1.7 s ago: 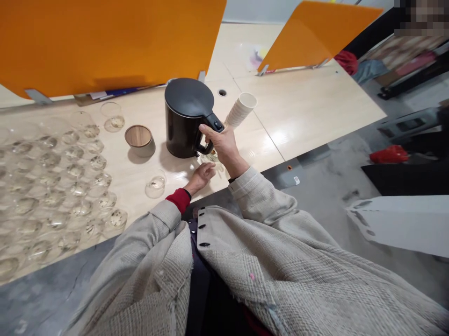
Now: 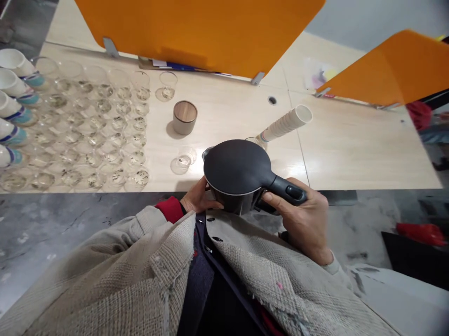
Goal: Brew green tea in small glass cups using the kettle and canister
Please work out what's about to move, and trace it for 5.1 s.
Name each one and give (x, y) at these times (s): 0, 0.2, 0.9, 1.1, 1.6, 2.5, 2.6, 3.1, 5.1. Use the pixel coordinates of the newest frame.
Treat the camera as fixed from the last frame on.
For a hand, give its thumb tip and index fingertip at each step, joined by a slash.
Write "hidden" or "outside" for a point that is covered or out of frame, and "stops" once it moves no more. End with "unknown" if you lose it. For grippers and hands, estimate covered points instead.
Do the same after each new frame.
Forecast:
black electric kettle: (240, 175) (230, 174) (217, 175) (215, 175) (214, 173) (224, 169) (223, 169) (237, 160) (243, 95)
left hand: (226, 208)/(222, 180) (224, 207)/(219, 182) (220, 205)/(215, 176) (219, 203)/(214, 176) (219, 200)/(215, 176) (223, 200)/(215, 173) (222, 199)/(215, 173) (216, 190)/(210, 160) (174, 171)/(177, 160)
right hand: (259, 190)/(273, 200) (248, 183)/(266, 192) (224, 171)/(251, 177) (219, 168)/(247, 173) (217, 163)/(240, 167) (238, 165)/(260, 172) (237, 166)/(259, 172) (263, 163)/(282, 174) (267, 113)/(293, 94)

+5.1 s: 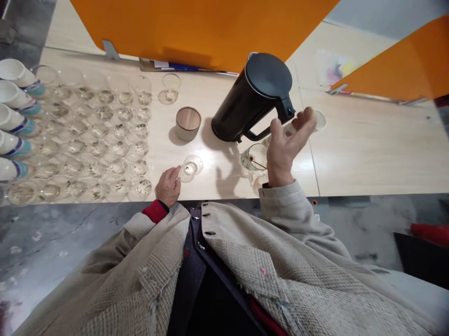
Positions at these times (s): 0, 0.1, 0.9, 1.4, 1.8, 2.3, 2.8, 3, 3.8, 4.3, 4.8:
left hand: (178, 179)/(180, 166) (177, 178)/(179, 166) (180, 172)/(176, 158) stops
right hand: (278, 123)/(308, 102) (251, 148)/(273, 129) (199, 173)/(203, 157) stops

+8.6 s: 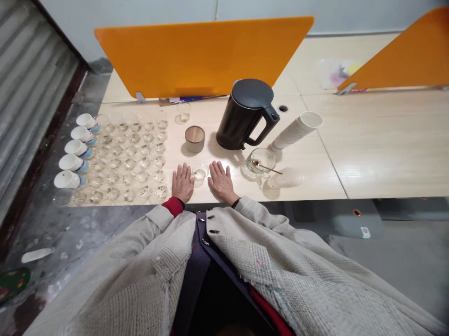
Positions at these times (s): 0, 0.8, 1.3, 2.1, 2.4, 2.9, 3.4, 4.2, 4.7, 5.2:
long golden teaspoon: (267, 168) (267, 168) (267, 168) (269, 168) (268, 167) (268, 167) (269, 164) (269, 162) (279, 161) (223, 167)

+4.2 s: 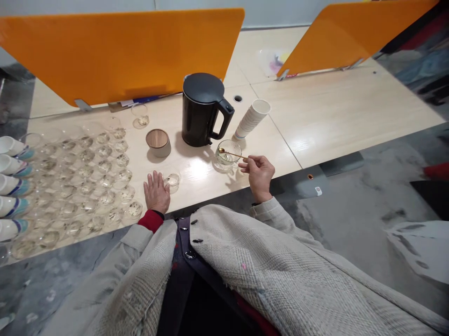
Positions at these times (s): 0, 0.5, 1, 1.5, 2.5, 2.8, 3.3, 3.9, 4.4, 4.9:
long golden teaspoon: (234, 155) (242, 152) (192, 170) (181, 177) (181, 176) (181, 179) (181, 179) (226, 148) (227, 159) (229, 163)
right hand: (248, 158)/(249, 158) (259, 157)/(261, 160) (210, 168)/(210, 170) (187, 179)/(184, 182) (187, 177)/(186, 182) (187, 176)/(186, 181) (187, 177)/(187, 182) (242, 150)/(242, 156) (238, 158)/(234, 159) (233, 169)/(235, 159)

